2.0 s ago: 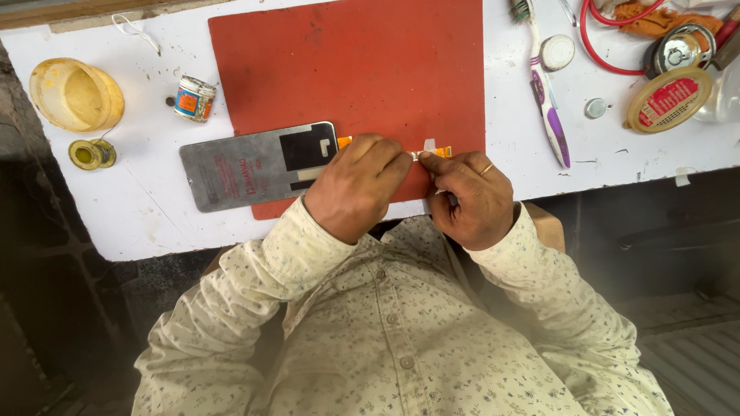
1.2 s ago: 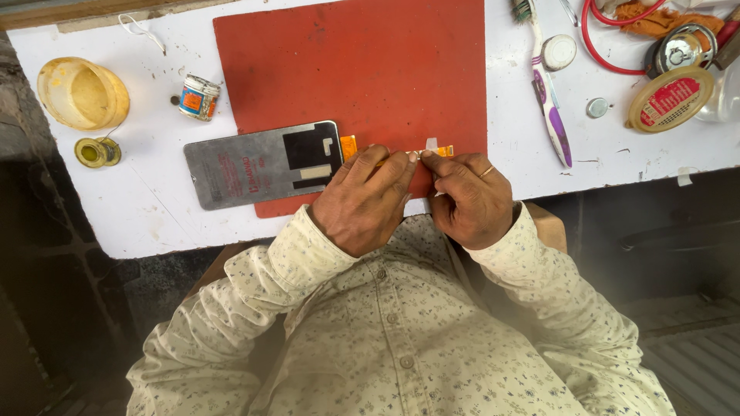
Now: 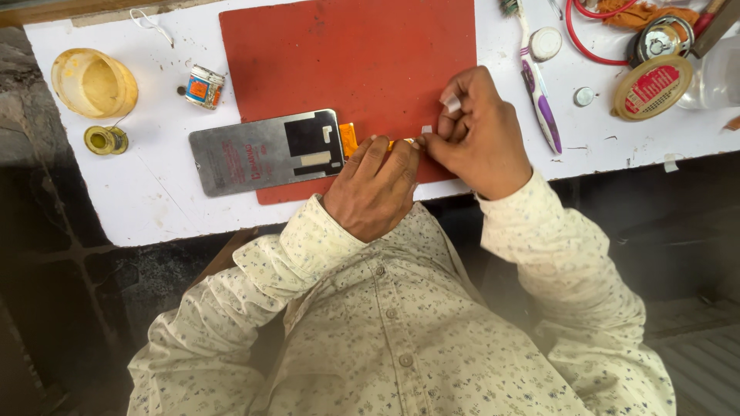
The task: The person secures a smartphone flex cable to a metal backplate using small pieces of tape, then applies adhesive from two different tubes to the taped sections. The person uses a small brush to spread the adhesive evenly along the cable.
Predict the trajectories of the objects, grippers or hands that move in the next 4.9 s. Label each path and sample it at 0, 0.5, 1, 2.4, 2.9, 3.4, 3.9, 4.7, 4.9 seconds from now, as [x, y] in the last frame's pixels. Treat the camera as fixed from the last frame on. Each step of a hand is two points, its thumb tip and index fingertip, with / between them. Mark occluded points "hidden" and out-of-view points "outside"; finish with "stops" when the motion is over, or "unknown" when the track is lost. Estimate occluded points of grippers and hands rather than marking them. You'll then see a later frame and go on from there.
small piece of translucent tape: [452, 105] [443, 89] [444, 94] [447, 105] [448, 108] [445, 113] [448, 113] [446, 107] [445, 105]
left hand: [408, 180]/[408, 142] [400, 181]/[404, 150] [403, 156]/[401, 138] [399, 146]/[398, 145] [400, 148]/[399, 146] [404, 151]/[401, 149] [400, 172]/[405, 146] [395, 184]/[404, 149] [396, 183]/[403, 148]
right hand: [427, 132]/[452, 103] [421, 133]/[445, 93] [417, 134]/[444, 97] [418, 136]/[446, 109] [423, 140]/[447, 111] [427, 146]/[444, 116] [429, 146]/[445, 117] [427, 138]/[446, 110] [425, 136]/[445, 109]

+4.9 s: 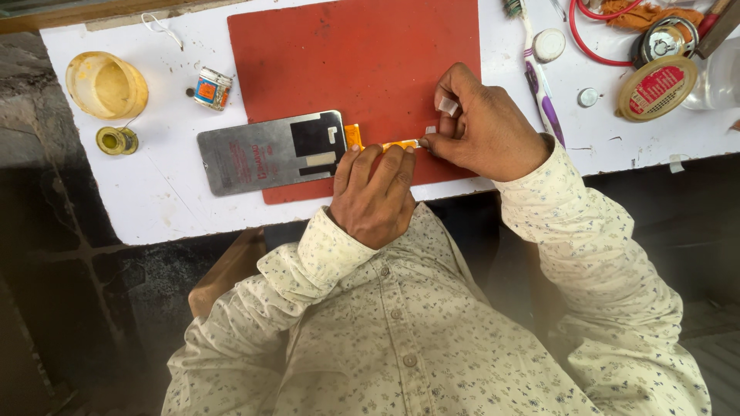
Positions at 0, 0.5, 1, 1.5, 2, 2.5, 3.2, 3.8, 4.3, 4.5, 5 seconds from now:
small piece of translucent tape: [447, 105] [437, 102] [413, 140] [412, 145] stops
right hand: [428, 136]/[448, 109] [448, 116]/[437, 105] [438, 146]/[410, 141] [444, 149]/[410, 144] [446, 151]/[409, 146] [450, 149]/[411, 144] [448, 148]/[409, 147] [448, 152]/[409, 141] [439, 153]/[405, 140] [435, 151]/[405, 138] [416, 145]/[406, 137]

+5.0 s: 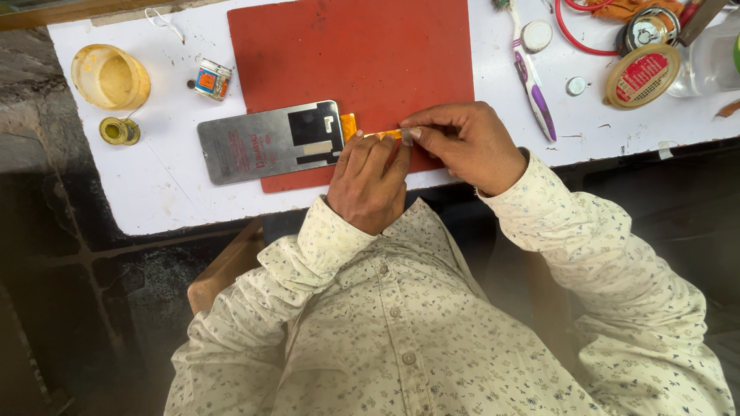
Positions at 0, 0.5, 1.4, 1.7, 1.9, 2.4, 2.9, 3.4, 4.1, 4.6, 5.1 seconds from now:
right hand: [414, 133]/[404, 126] [413, 131]/[411, 121] [410, 134]/[414, 128] [406, 130]/[416, 122] [403, 122]/[423, 116] [434, 135]/[436, 127] [450, 144]/[442, 135] [448, 148]/[440, 138] [439, 151]/[433, 138] [432, 158]/[424, 138] [435, 157]/[428, 140]

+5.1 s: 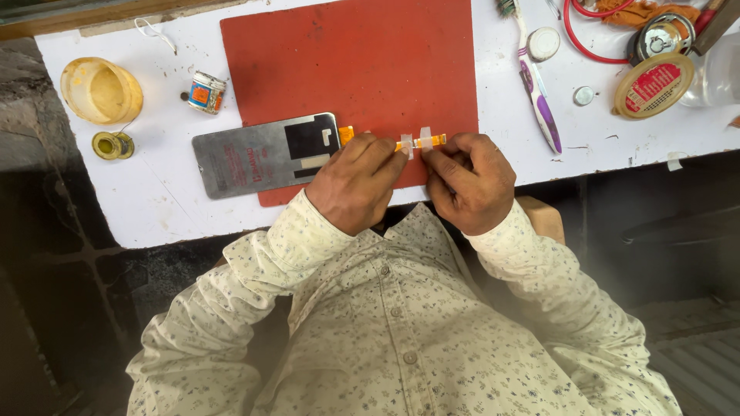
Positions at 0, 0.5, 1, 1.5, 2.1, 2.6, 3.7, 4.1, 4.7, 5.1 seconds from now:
small piece of translucent tape: [407, 146] [406, 143] [406, 138] [406, 130] [407, 137] [408, 136] [400, 134] stops
left hand: [384, 177]/[401, 152] [389, 147]/[391, 141] [376, 168]/[388, 153] [380, 171]/[393, 149] [371, 170]/[391, 145] [372, 168]/[390, 145] [374, 173]/[392, 147] stops
right hand: [437, 163]/[429, 146] [416, 164]/[413, 152] [417, 149]/[419, 136] [416, 126]/[425, 122] [429, 152]/[420, 139] [414, 153]/[418, 134] [412, 136]/[412, 129] [415, 142]/[412, 134] [415, 148]/[408, 136] [415, 167]/[403, 142]

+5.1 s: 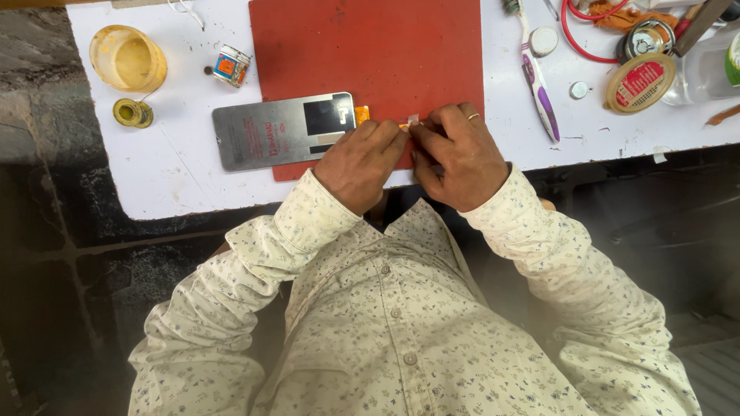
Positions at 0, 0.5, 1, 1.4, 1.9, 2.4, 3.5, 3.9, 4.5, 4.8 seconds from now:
left hand: [385, 161]/[401, 133] [379, 161]/[400, 131] [379, 160]/[400, 131] [388, 152]/[410, 128] [382, 157]/[407, 132] [385, 156]/[411, 127] [374, 171]/[403, 140] [294, 179]/[259, 87] [250, 174]/[251, 104] [248, 177]/[246, 111]
right hand: [423, 154]/[414, 129] [431, 163]/[418, 135] [437, 168]/[424, 148] [441, 173]/[430, 155] [440, 173]/[429, 156] [439, 170]/[430, 153] [430, 160]/[425, 133] stops

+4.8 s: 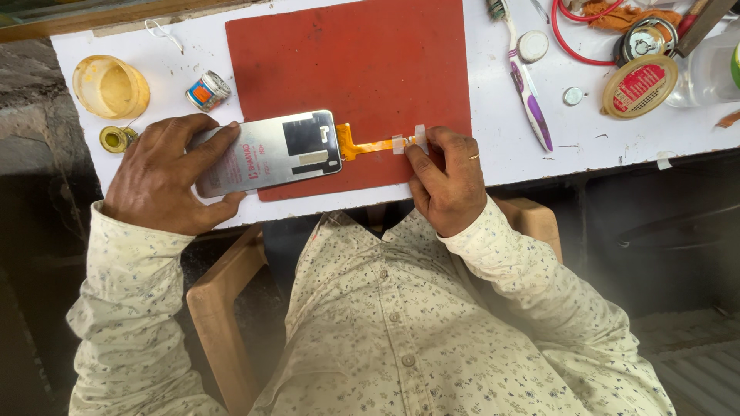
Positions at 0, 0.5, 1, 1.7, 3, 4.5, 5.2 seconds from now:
left hand: [238, 194]/[231, 131] [232, 198]/[220, 126] [252, 185]/[239, 137] [373, 175]/[393, 142] [381, 177]/[396, 147] [371, 176]/[392, 146] [377, 166]/[391, 140]

